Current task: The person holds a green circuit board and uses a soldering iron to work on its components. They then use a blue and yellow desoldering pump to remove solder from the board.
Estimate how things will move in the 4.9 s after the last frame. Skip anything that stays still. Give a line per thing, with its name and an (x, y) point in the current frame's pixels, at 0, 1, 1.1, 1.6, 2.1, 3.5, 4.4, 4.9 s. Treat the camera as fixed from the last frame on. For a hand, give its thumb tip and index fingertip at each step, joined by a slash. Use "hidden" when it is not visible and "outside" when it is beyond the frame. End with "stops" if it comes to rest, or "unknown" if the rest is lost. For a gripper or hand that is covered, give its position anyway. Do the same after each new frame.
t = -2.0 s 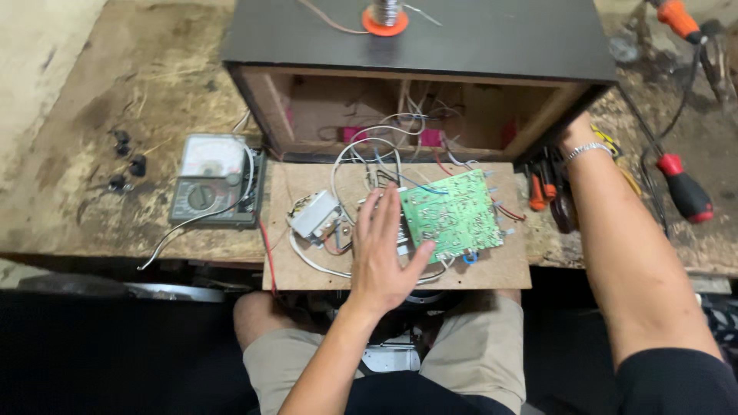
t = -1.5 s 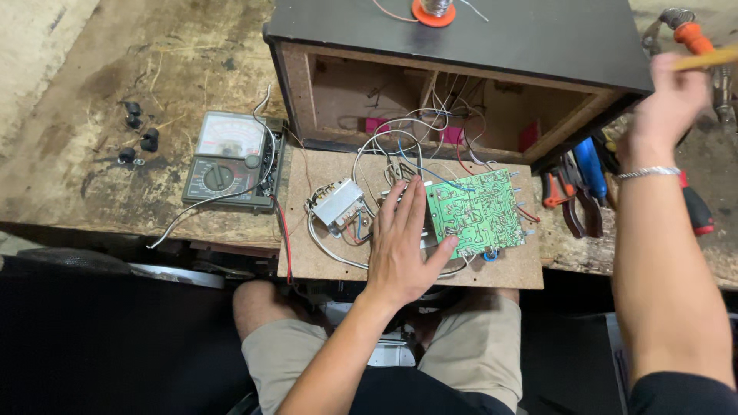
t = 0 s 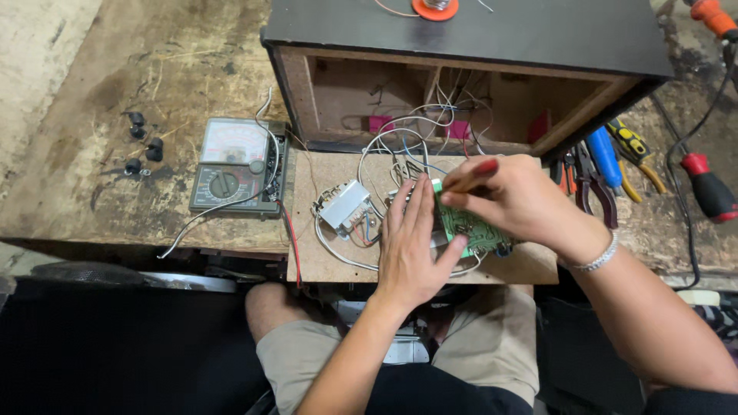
cutting pliers with orange and dark grey handles: (565, 173) hidden hidden (667, 155) (508, 184) (561, 191) (560, 200) (568, 178)
right hand: (442, 201)/(450, 200) (561, 156)/(578, 157) (558, 151)/(576, 148) (658, 167)/(672, 142) (505, 187)/(498, 166) (479, 188)/(468, 184) (480, 189)/(465, 189) (467, 180)/(467, 182)

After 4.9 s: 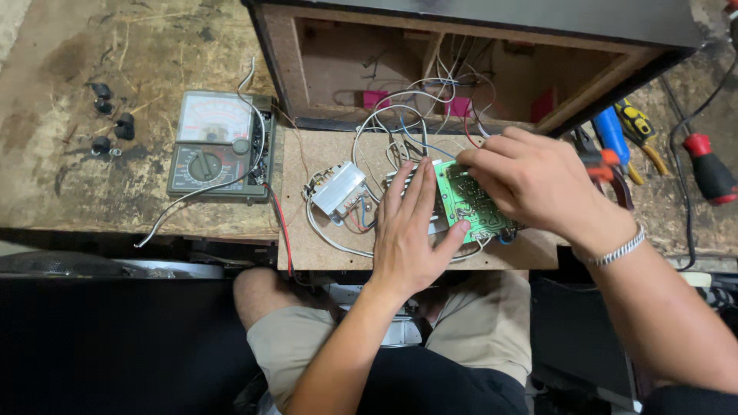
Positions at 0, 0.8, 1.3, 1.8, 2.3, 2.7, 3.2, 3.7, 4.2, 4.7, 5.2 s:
green circuit board with heatsink: (476, 202) (485, 204) (485, 204) (483, 205) (468, 203) (466, 203) (473, 206) (476, 205) (472, 207) (482, 187) (499, 197)
cutting pliers with orange and dark grey handles: (580, 163) (542, 97) (541, 94) (545, 91) (570, 157) (563, 126) (550, 103) (544, 91) (564, 119) (533, 318) (541, 301)
left hand: (467, 225)/(430, 167) (466, 223)/(431, 166) (465, 220)/(433, 165) (466, 221)/(434, 164) (465, 224)/(430, 164) (463, 225)/(428, 164) (464, 224)/(430, 164) (465, 221)/(431, 165) (467, 222)/(431, 164) (426, 173)/(430, 147) (443, 203)/(452, 176)
right hand: (471, 165)/(471, 166) (474, 164)/(463, 165) (466, 166)/(464, 166) (465, 160)/(461, 164) (473, 171)/(472, 175) (473, 167)/(466, 170) (468, 162)/(466, 168) (469, 163)/(462, 167) (469, 171)/(472, 174) (497, 224)/(500, 215) (517, 241)/(517, 231)

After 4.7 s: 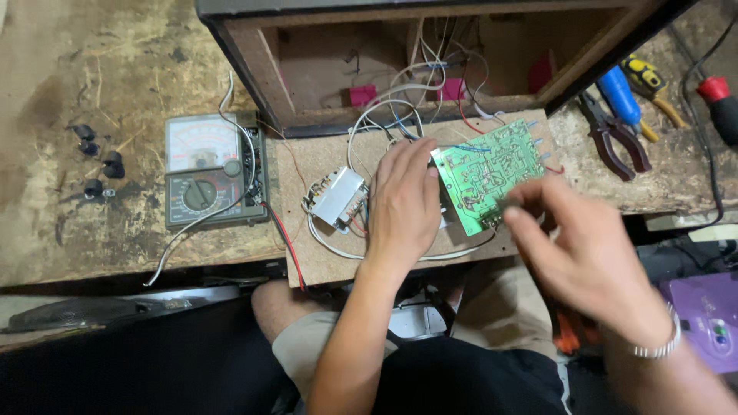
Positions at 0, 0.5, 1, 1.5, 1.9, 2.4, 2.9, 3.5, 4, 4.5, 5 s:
green circuit board with heatsink: (490, 175) (515, 185) (525, 174) (520, 171) stops
cutting pliers with orange and dark grey handles: (563, 314) (570, 293) (576, 274) (582, 256) (578, 263) (579, 263) (577, 263) (580, 265) (579, 268) (579, 263) (580, 261)
left hand: (430, 171)/(430, 142) (452, 201)/(457, 172) (454, 201)/(455, 184) (447, 201)/(452, 185) (442, 201)/(451, 185) stops
right hand: (512, 217)/(514, 206) (536, 231)/(534, 221) (477, 211)/(485, 218) (482, 209)/(480, 210) (476, 212)/(477, 214) (477, 205)/(480, 214) (480, 203)/(481, 210) stops

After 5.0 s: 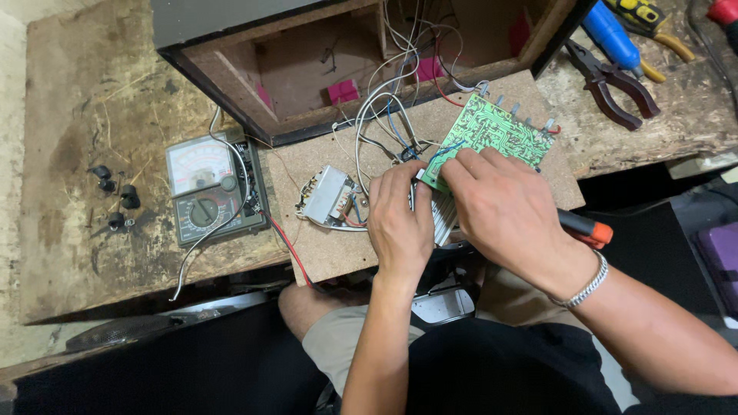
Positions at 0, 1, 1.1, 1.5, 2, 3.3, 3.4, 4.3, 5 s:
cutting pliers with orange and dark grey handles: (565, 220) (565, 213) (565, 213) (565, 214) (564, 213) (568, 209) (568, 212) (572, 204) (569, 206)

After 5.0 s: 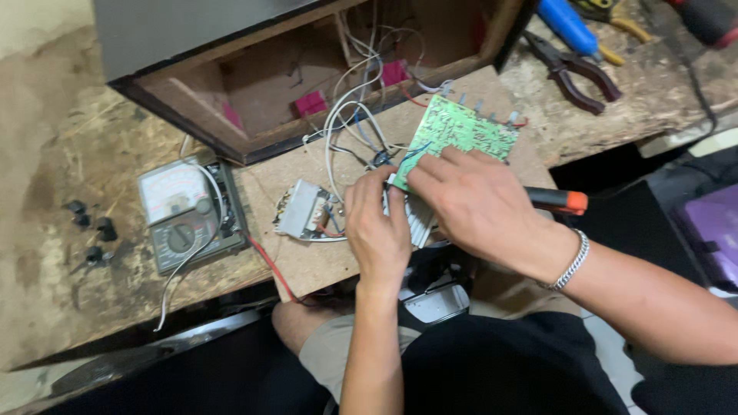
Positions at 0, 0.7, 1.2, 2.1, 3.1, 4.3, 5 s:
green circuit board with heatsink: (457, 138) (457, 136) (457, 136) (458, 139) (453, 155) (447, 140) (449, 140)
right hand: (430, 191)/(426, 190) (434, 186)/(426, 184) (433, 183)/(425, 183) (434, 193)/(429, 192) (473, 181)/(465, 163) (432, 187)/(415, 175) (431, 187)/(419, 179)

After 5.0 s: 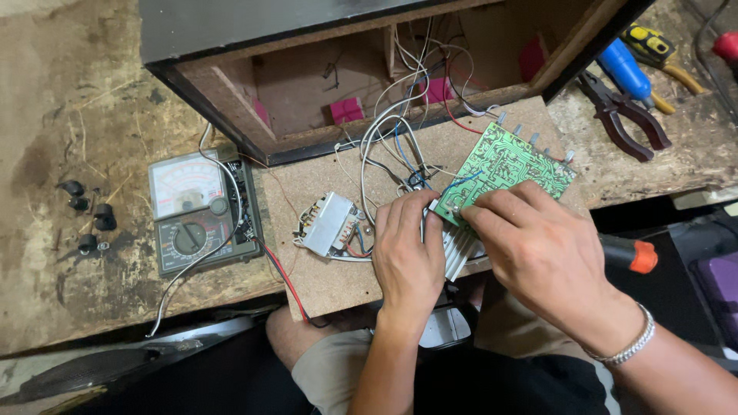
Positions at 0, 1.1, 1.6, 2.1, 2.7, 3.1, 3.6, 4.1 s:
right hand: (479, 223)/(467, 213) (482, 228)/(478, 219) (484, 229)/(481, 222) (486, 233)/(476, 218) (484, 229)/(474, 215) (481, 232)/(474, 222) stops

